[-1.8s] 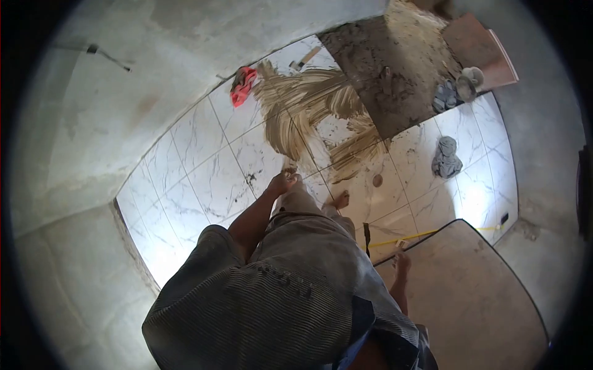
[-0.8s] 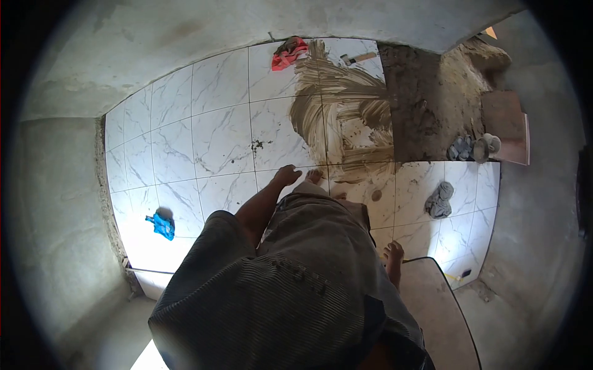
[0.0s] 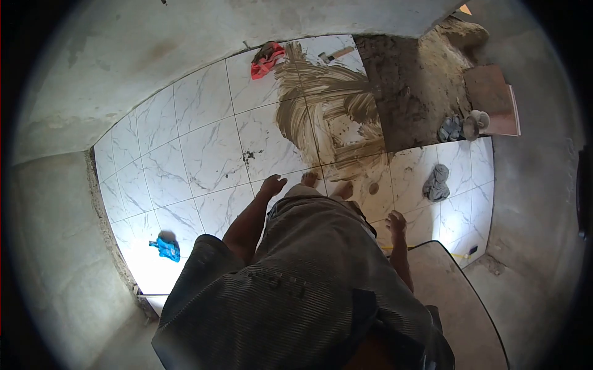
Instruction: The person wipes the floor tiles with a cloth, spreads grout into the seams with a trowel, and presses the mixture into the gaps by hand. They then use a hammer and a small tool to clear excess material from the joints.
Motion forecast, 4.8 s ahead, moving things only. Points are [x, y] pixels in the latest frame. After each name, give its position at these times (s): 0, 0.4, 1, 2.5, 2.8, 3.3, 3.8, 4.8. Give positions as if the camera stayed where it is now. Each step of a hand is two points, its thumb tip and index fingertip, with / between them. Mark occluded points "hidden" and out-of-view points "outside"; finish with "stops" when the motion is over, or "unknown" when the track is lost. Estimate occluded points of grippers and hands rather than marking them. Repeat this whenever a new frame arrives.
left hand: [287, 177]/[278, 174] [283, 169]/[274, 167] [286, 176]/[277, 173] [289, 173]/[281, 169] [305, 182]/[303, 182] [313, 214]/[311, 214] [277, 217]/[276, 218] [228, 173]/[232, 173]
right hand: [389, 212]/[391, 208] [386, 219]/[387, 216] [386, 214]/[386, 211] [382, 219]/[382, 216] [374, 215]/[376, 211] [346, 218]/[346, 211] [317, 216]/[318, 211] [264, 176]/[267, 176]

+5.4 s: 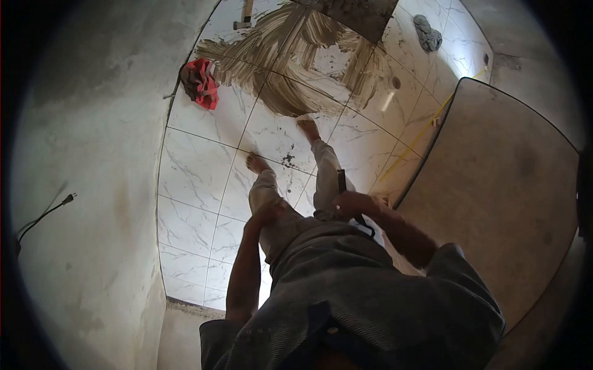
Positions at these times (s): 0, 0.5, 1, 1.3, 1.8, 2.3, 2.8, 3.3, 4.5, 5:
small grout-stained wiping cloth: [304, 117] [304, 117] [304, 117] [321, 115] [325, 108] [320, 84] [315, 83] [313, 83] [321, 83] [320, 83]
left hand: [282, 209]/[283, 201] [259, 194]/[252, 190] [284, 134]/[273, 124] [275, 118]/[267, 111] unknown
right hand: [340, 212]/[339, 207] [338, 219]/[337, 216] [314, 120]/[322, 110] [312, 116]/[322, 109] [314, 111]/[323, 104] [313, 86]/[316, 78] [310, 86]/[310, 79] [311, 86]/[310, 78] [312, 87]/[315, 78] [312, 87]/[315, 78]

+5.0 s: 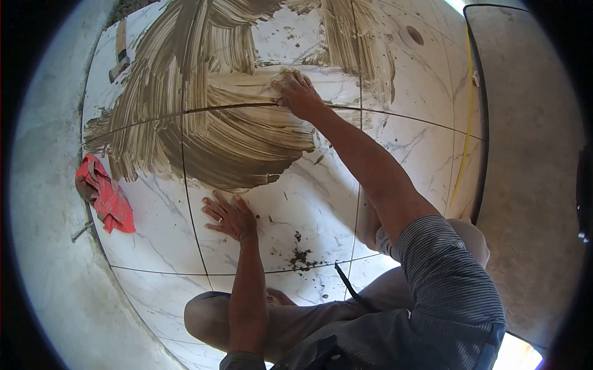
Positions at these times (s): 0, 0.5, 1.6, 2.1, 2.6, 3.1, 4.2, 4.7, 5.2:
small grout-stained wiping cloth: [285, 81] [288, 82] [295, 84] [349, 65] [339, 72] [341, 70] [328, 117] [339, 97] [366, 87]
right hand: [279, 101]/[274, 80] [280, 100]/[274, 80] [288, 95]/[285, 81] [342, 73]/[338, 60] [340, 85]/[335, 69] [343, 82]/[337, 71] [331, 128]/[326, 115] [336, 111]/[334, 96] [363, 97]/[360, 92]

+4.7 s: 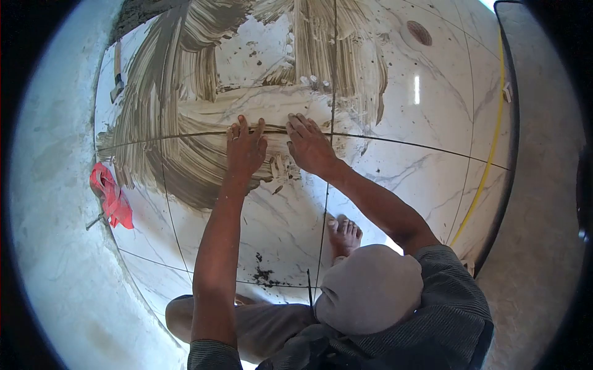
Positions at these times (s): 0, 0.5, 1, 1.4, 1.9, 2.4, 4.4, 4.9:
small grout-stained wiping cloth: [296, 123] [335, 108] [333, 116] [334, 118] [324, 110] [303, 108] hidden hidden
right hand: [291, 141]/[290, 122] [330, 120]/[326, 114] [332, 132]/[325, 125] [329, 131]/[322, 125] [320, 123]/[315, 115] [302, 120]/[294, 108] unknown

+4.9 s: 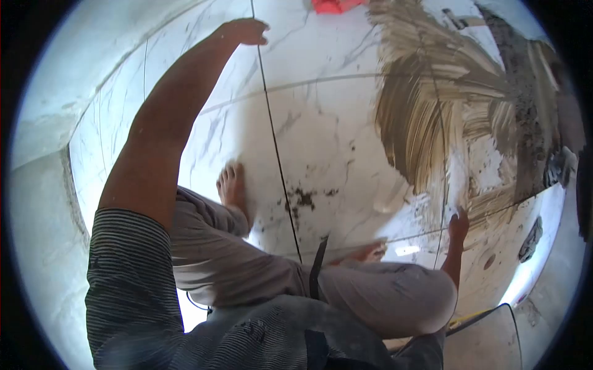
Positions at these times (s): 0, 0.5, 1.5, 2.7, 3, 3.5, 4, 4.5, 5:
wooden-handled hammer-like tool: [466, 21] [466, 21] [466, 21] [461, 25] [436, 13] outside outside stops
left hand: [264, 40]/[267, 25] [248, 55]/[259, 21] [282, 35]/[265, 13] [280, 39]/[271, 9] stops
right hand: [456, 213]/[459, 205] [421, 260]/[425, 255] [404, 78]/[406, 76] [462, 32]/[457, 23] [432, 14]/[436, 8] outside stops

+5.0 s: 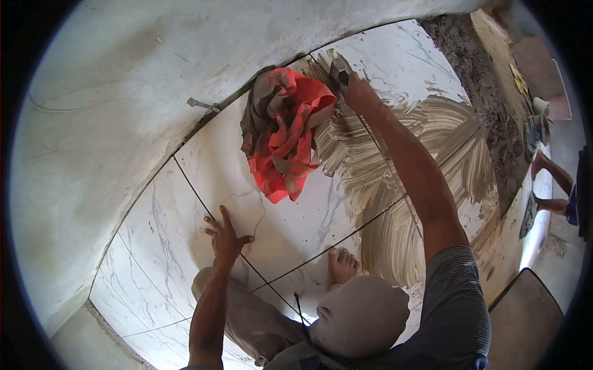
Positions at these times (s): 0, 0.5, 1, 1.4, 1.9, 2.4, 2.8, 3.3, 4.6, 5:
wooden-handled hammer-like tool: [350, 91] [350, 95] [362, 109] [371, 123] [395, 162] [411, 191] [419, 206] [422, 214] [445, 283] [448, 294]
right hand: [343, 84]/[353, 78] [344, 86]/[351, 81] [356, 103]/[363, 96] [364, 116]/[371, 103] [388, 156]/[395, 142] [403, 186]/[410, 175] [410, 200]/[418, 191] [414, 210]/[421, 203] [440, 283]/[445, 277] [445, 295]/[449, 290]

